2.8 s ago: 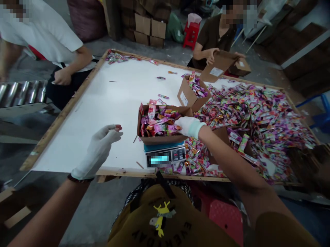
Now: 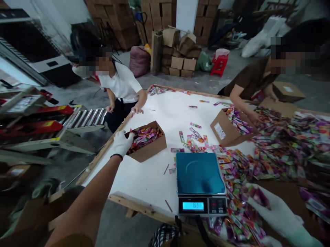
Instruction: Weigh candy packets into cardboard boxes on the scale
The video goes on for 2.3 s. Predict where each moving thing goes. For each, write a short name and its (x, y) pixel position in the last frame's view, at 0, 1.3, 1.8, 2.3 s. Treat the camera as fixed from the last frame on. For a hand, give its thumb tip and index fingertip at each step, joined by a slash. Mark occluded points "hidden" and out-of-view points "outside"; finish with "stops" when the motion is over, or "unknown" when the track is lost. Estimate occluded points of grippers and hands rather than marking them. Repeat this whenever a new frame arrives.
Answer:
cardboard box of candy: (146, 141) hidden (172, 107) (172, 107)
cardboard box of candy: (291, 202) (311, 228) (261, 197) (213, 168)
left hand: (132, 134)/(128, 134) (302, 184)/(291, 181) unknown
right hand: (246, 196)/(244, 188) outside unknown

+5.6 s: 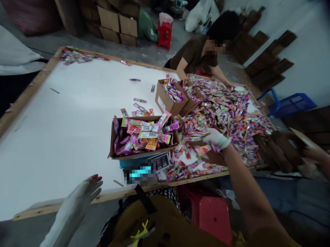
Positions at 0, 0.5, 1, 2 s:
handful of mixed candy packets: (202, 136) (144, 137) hidden hidden
left hand: (91, 181)/(95, 178) (86, 191)/(90, 189) (93, 191)/(97, 188) (104, 189)/(106, 188)
right hand: (202, 141)/(198, 136) (146, 143)/(142, 132) (157, 145)/(143, 129) (188, 158)/(185, 154)

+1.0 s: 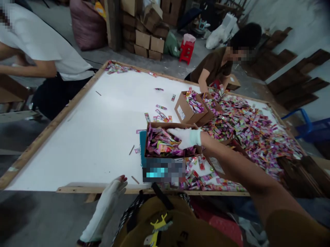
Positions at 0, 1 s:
left hand: (120, 178)/(122, 178) (129, 178)/(129, 179)
right hand: (179, 148)/(167, 131) (203, 166)/(200, 163)

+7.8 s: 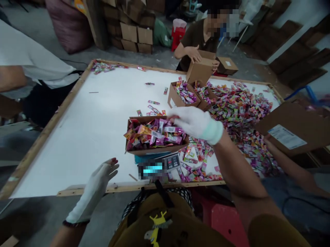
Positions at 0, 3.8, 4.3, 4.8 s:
cardboard box of candy: (183, 96) (183, 96) (155, 131) (150, 130)
left hand: (112, 162)/(113, 160) (112, 128)/(115, 131) (130, 125)/(132, 122) (160, 132)/(155, 134)
right hand: (171, 120)/(168, 121) (181, 126)/(177, 115) (176, 120)/(173, 111) (233, 150)/(227, 158)

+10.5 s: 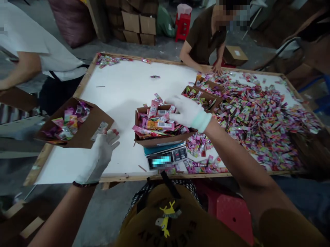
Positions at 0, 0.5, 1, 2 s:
orange and pink candy packets: (161, 121) (164, 109) (220, 131) hidden
right hand: (169, 117)/(163, 105) (174, 115)/(170, 111) (220, 134)/(220, 125) (214, 112)/(207, 113)

